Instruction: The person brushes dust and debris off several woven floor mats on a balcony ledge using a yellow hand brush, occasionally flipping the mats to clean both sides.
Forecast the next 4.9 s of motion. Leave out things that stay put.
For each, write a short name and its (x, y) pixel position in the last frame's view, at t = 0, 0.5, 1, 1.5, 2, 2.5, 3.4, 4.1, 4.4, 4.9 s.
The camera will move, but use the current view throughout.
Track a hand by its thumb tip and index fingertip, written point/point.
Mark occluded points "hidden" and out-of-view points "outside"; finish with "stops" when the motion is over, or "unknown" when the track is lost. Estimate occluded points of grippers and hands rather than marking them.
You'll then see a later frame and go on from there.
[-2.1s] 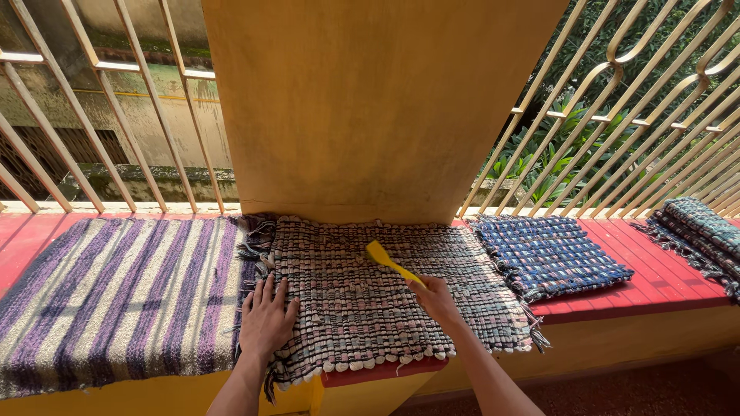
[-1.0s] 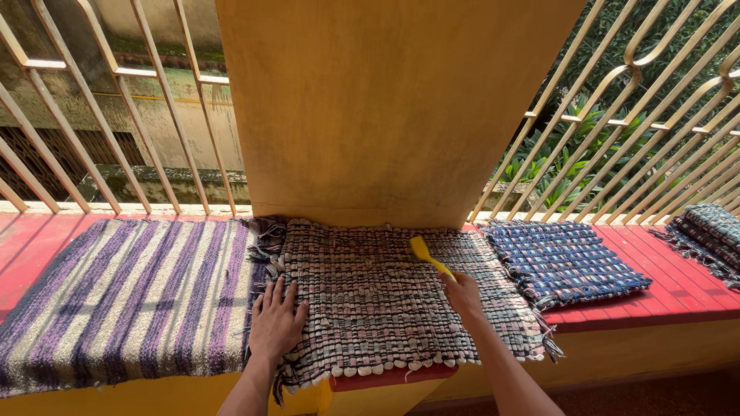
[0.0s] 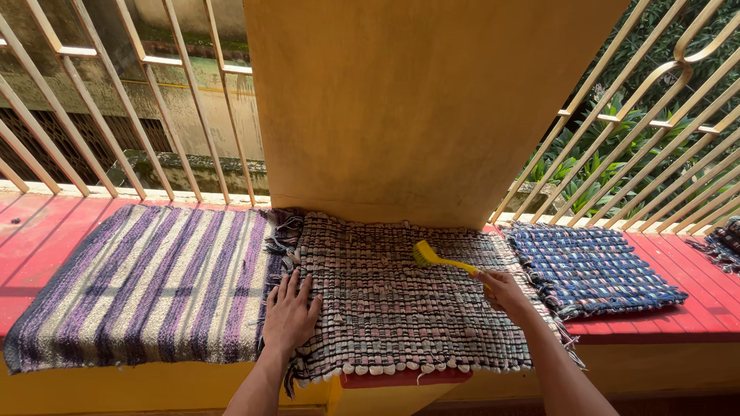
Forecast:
yellow hand brush: (445, 261) (492, 266) (482, 276) (521, 280) (488, 283) (498, 285) (438, 293) (430, 300) (533, 307) (399, 320)
right hand: (479, 274)/(470, 281) (503, 281)/(499, 285) (497, 299)/(490, 301) (517, 293)/(518, 307) (506, 301)/(501, 304) (497, 303)/(498, 308) (465, 317)/(459, 323) (459, 326)/(456, 320) (529, 323)/(533, 331) (438, 339)/(428, 344)

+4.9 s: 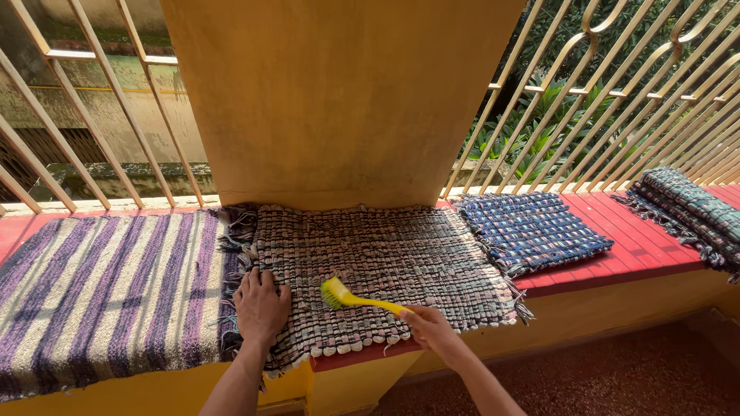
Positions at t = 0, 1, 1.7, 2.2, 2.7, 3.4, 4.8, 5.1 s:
yellow hand brush: (363, 302) (489, 284) (454, 290) (436, 285) (386, 292) (405, 292) (14, 305) outside
right hand: (402, 313)/(394, 320) (492, 303)/(496, 305) (455, 310)/(459, 306) (448, 309)/(448, 306) (404, 320)/(406, 312) (416, 318)/(415, 315) (33, 319)/(44, 306) (37, 309)/(36, 311)

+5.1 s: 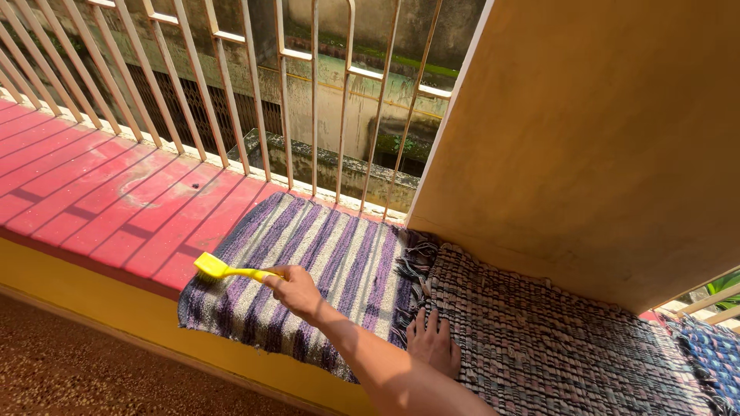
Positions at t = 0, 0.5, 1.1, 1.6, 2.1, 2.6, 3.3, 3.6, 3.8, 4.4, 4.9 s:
yellow hand brush: (236, 272) (297, 238) (549, 340) outside outside outside outside outside outside outside outside
right hand: (267, 274)/(263, 272) (300, 256)/(301, 249) (563, 367)/(561, 362) outside outside outside outside outside outside outside outside

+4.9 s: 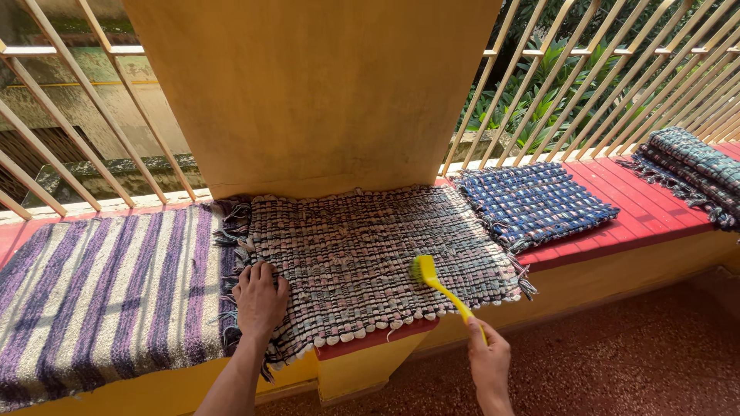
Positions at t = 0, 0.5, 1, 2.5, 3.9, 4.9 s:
yellow hand brush: (445, 291) (434, 298) (409, 319) (394, 314) (275, 324) (387, 322)
purple and cream striped mat: (106, 294) (106, 294) (106, 294) (106, 294) outside (324, 115)
left hand: (281, 279)/(269, 269) (280, 279)/(268, 268) (282, 278)/(270, 267) (257, 281)/(260, 267) outside outside
right hand: (467, 322)/(461, 319) (450, 327)/(445, 324) (446, 337)/(436, 337) (422, 343)/(420, 334) (305, 345)/(298, 346) (414, 346)/(403, 346)

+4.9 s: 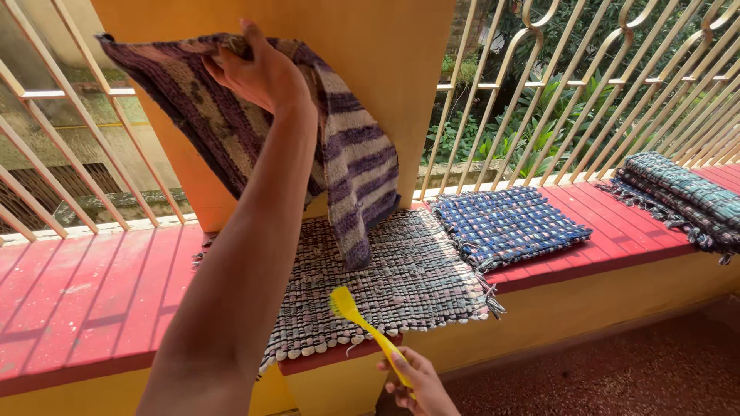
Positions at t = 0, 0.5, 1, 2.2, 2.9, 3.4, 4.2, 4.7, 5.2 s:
yellow hand brush: (370, 329) (366, 280) (339, 281) (500, 149) (514, 239) (477, 216) (474, 175) (461, 215) (488, 241)
purple and cream striped mat: (303, 139) (295, 169) (239, 158) (304, 195) (369, 309) (376, 310) (363, 286) (361, 275) (363, 281)
left hand: (241, 24)/(215, 30) (268, 41)/(241, 38) (244, 69)/(250, 82) (249, 159)/(244, 154) (343, 406)/outside (268, 301)/(241, 306) (236, 257)/(230, 258) (262, 288)/(235, 280) (254, 313)/(235, 298)
right hand: (395, 352)/(386, 353) (379, 283)/(361, 278) (325, 293)/(321, 299) (457, 187)/(469, 186) (489, 277)/(502, 283) (462, 256)/(474, 259) (459, 219)/(469, 221) (454, 254)/(464, 252) (475, 282)/(487, 282)

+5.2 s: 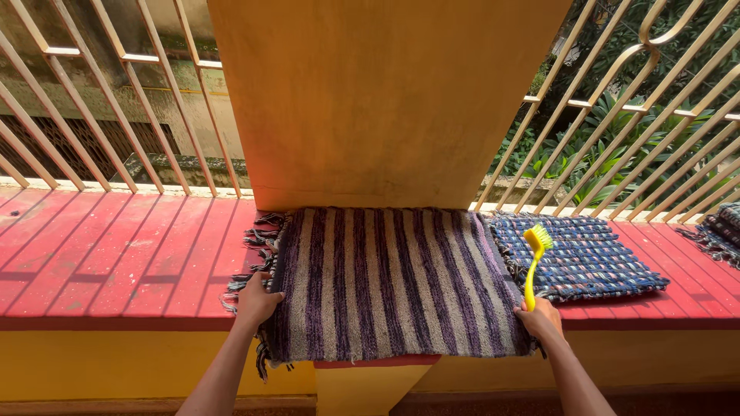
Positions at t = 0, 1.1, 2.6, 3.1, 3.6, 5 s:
yellow hand brush: (533, 267) (439, 283) (435, 293) (426, 292) (433, 282) (379, 316)
left hand: (283, 294)/(266, 276) (299, 303)/(290, 280) stops
right hand: (511, 307)/(524, 309) (457, 299)/(463, 293) (443, 313)/(450, 302) (441, 310)/(446, 300) (434, 302)/(445, 291) (409, 334)/(407, 322)

